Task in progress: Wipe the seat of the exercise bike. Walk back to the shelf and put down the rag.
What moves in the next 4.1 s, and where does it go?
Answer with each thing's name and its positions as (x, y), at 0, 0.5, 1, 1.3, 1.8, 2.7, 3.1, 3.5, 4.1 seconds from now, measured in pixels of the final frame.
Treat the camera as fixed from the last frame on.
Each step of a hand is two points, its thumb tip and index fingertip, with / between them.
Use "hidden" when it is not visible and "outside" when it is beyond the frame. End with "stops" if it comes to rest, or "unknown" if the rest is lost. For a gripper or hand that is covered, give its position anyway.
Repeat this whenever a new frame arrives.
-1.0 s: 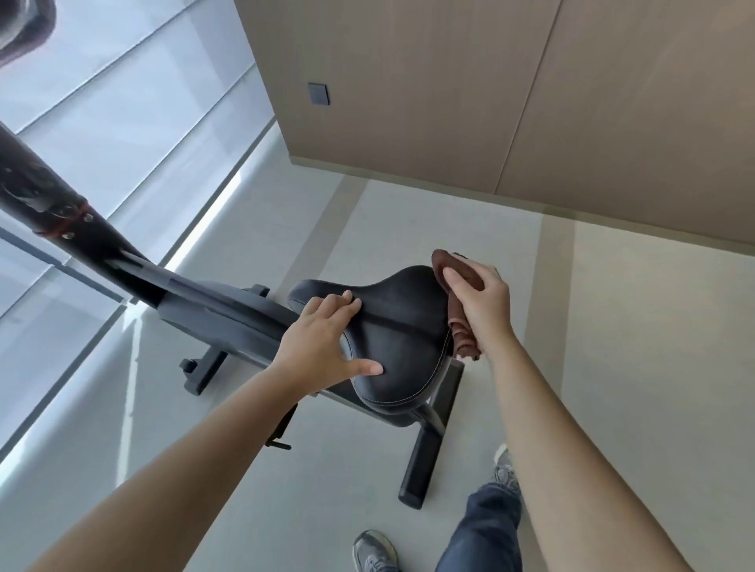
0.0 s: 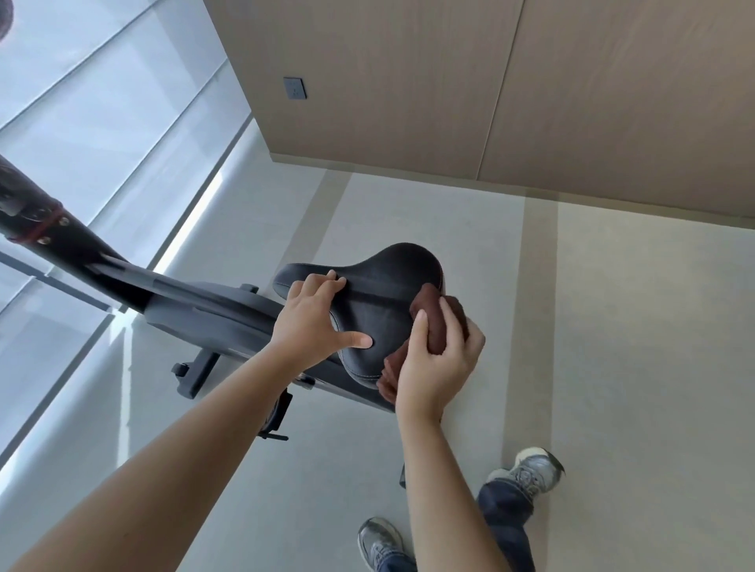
brown cloth rag: (420, 330) (420, 309) (395, 276) (392, 278) (408, 333) outside outside hidden hidden
left hand: (373, 338)/(343, 271) (375, 336)/(344, 270) (378, 335)/(345, 269) (376, 335)/(344, 270) (375, 336)/(348, 273) outside outside unknown
right hand: (423, 315)/(436, 299) (411, 291)/(418, 270) (369, 259)/(371, 244) (371, 280)/(373, 253) (393, 320)/(381, 295) outside outside unknown

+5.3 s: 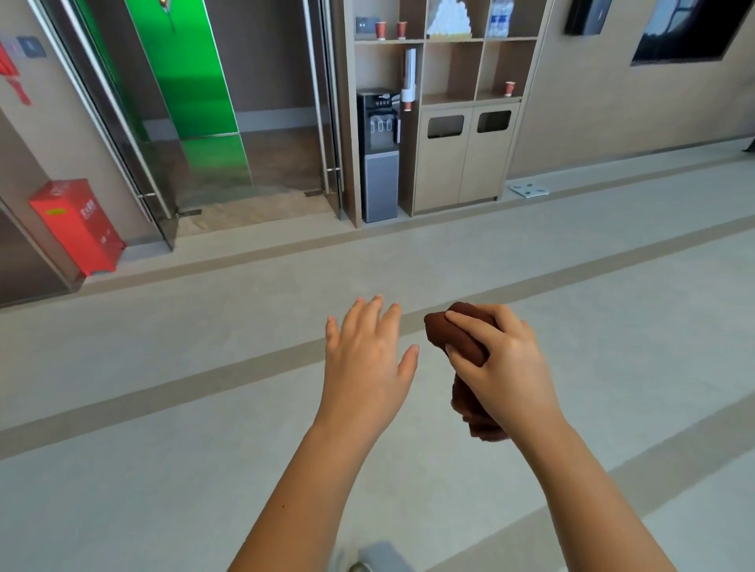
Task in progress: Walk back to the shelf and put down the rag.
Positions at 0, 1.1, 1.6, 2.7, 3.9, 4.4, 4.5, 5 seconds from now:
brown cloth rag: (466, 366) (419, 141) (379, 112) (390, 74) (362, 32) (361, 37) (363, 35) (356, 36)
left hand: (416, 334)/(396, 291) (406, 143)/(402, 130) (366, 114)/(362, 107) (380, 72)/(378, 65) (359, 29)/(354, 22) stops
right hand: (450, 345)/(442, 313) (414, 134)/(413, 122) (375, 107)/(373, 99) (387, 70)/(386, 64) (359, 25)/(358, 18) (357, 30)/(358, 26) (362, 33)/(362, 28) (356, 38)/(359, 32)

